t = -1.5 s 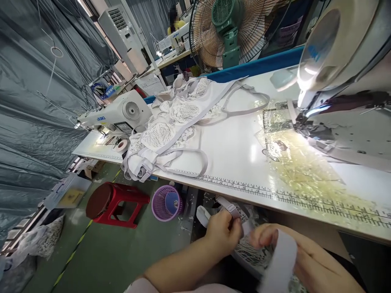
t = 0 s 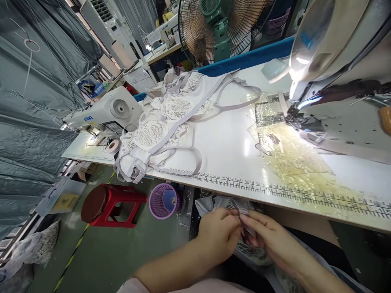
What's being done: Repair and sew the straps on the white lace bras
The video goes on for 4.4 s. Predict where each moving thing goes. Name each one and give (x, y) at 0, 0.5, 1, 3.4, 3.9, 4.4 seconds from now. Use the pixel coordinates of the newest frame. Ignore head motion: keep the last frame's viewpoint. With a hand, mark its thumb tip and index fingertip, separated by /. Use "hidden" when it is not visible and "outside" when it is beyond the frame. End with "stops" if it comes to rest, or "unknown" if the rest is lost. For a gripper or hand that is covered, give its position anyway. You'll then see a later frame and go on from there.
white lace bra with lavender trim: (252, 249) (256, 256) (249, 251) (296, 274) (321, 265) (299, 244)
left hand: (239, 227)/(241, 226) (235, 237)/(242, 223) (244, 223)/(240, 211) (250, 265)/(253, 247) (233, 254)/(234, 250) (229, 246)/(232, 247)
right hand: (237, 215)/(231, 219) (250, 246)/(244, 244) (249, 223)/(240, 221) outside unknown

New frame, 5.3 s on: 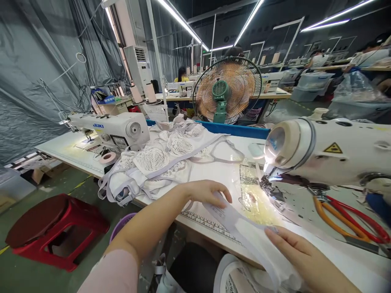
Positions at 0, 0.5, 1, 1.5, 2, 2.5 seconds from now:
white lace bra with lavender trim: (247, 265) (246, 271) (233, 265) (227, 267) (185, 257) (204, 169)
left hand: (225, 209)/(229, 204) (225, 193)/(232, 195) outside/(237, 245) outside/(225, 266) (160, 230)/(157, 238) (231, 127)/(224, 129)
right hand: (263, 230)/(265, 244) (283, 244)/(288, 249) (228, 217)/(221, 220) (239, 229)/(230, 222) (237, 232)/(229, 219) (227, 204)/(231, 209)

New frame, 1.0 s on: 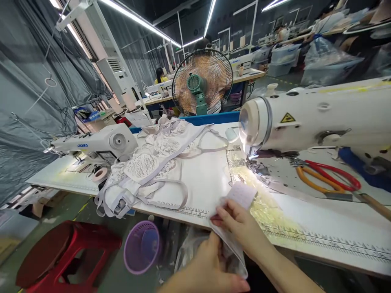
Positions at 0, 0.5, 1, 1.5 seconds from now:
white lace bra with lavender trim: (227, 248) (226, 252) (184, 253) (188, 165)
left hand: (245, 269)/(231, 229) (230, 282)/(225, 251) (155, 233)/(154, 242) (200, 121)/(197, 123)
right hand: (217, 204)/(213, 209) (231, 213)/(224, 209) (230, 216)/(222, 206) (217, 192)/(223, 196)

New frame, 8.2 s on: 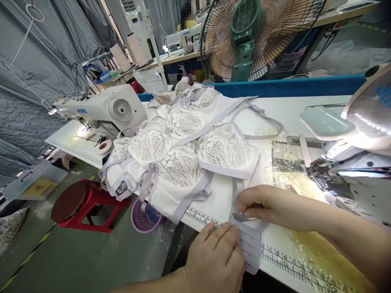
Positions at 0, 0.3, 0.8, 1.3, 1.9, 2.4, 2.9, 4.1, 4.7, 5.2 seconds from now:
small metal blade: (239, 216) (240, 216) (243, 218) (242, 211) (252, 210) (241, 215) (241, 218) (244, 222) (242, 218) (244, 218)
left hand: (244, 264)/(242, 245) (244, 264)/(242, 245) (242, 265)/(243, 244) (243, 255)/(245, 248) (238, 233)/(234, 221) (233, 230)/(234, 224) (230, 228)/(235, 226) (236, 229)/(238, 222) stops
right hand: (246, 214)/(247, 221) (248, 214)/(245, 221) (251, 214)/(247, 220) (247, 206)/(247, 210) (253, 211)/(257, 208) (251, 217)/(252, 218) (250, 217)/(252, 221) (255, 222)/(257, 229) (252, 217)/(251, 223) (255, 216)/(252, 225)

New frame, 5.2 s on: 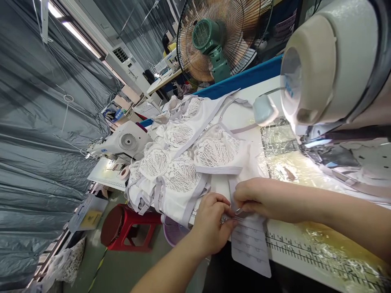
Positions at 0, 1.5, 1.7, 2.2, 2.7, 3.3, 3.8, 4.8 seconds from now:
white lace bra with lavender trim: (200, 168) (198, 171) (198, 172) (198, 172) (197, 172) (199, 173) (197, 172) (197, 176)
small metal blade: (238, 211) (241, 215) (241, 216) (242, 217) (244, 221) (246, 219) (247, 221) (246, 215)
left hand: (235, 222)/(234, 216) (232, 223)/(237, 225) (231, 224)/(237, 225) (229, 225)/(236, 227) (230, 225)/(235, 229) (232, 227)/(236, 232) (230, 225)/(235, 232) (234, 223)/(233, 223)
right hand: (248, 207)/(248, 216) (244, 207)/(255, 216) (243, 208)/(255, 216) (242, 210)/(255, 218) (245, 213)/(258, 224) (246, 212)/(260, 224) (254, 216)/(261, 226) (252, 231)/(251, 233)

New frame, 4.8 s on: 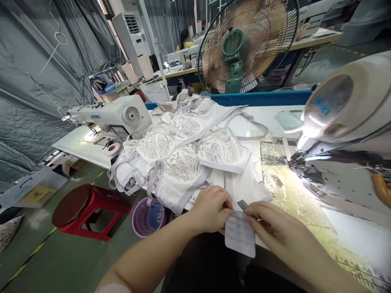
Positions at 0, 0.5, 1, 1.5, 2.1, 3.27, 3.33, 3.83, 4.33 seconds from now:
small metal blade: (243, 205) (309, 237) (317, 242) (331, 251) stops
left hand: (231, 211)/(231, 211) (220, 231)/(233, 212) (237, 194)/(235, 199) (253, 204)/(248, 213) (247, 198)/(242, 215) (251, 205)/(241, 199) (255, 210)/(245, 203) (246, 215)/(249, 211) (247, 203)/(239, 205)
right hand: (251, 217)/(247, 220) (300, 241)/(300, 236) (273, 221)/(275, 230) (246, 211)/(249, 223) (304, 222)/(301, 230) (247, 213)/(247, 232) (248, 213)/(251, 233) (251, 233)/(261, 262) (264, 248)/(258, 251)

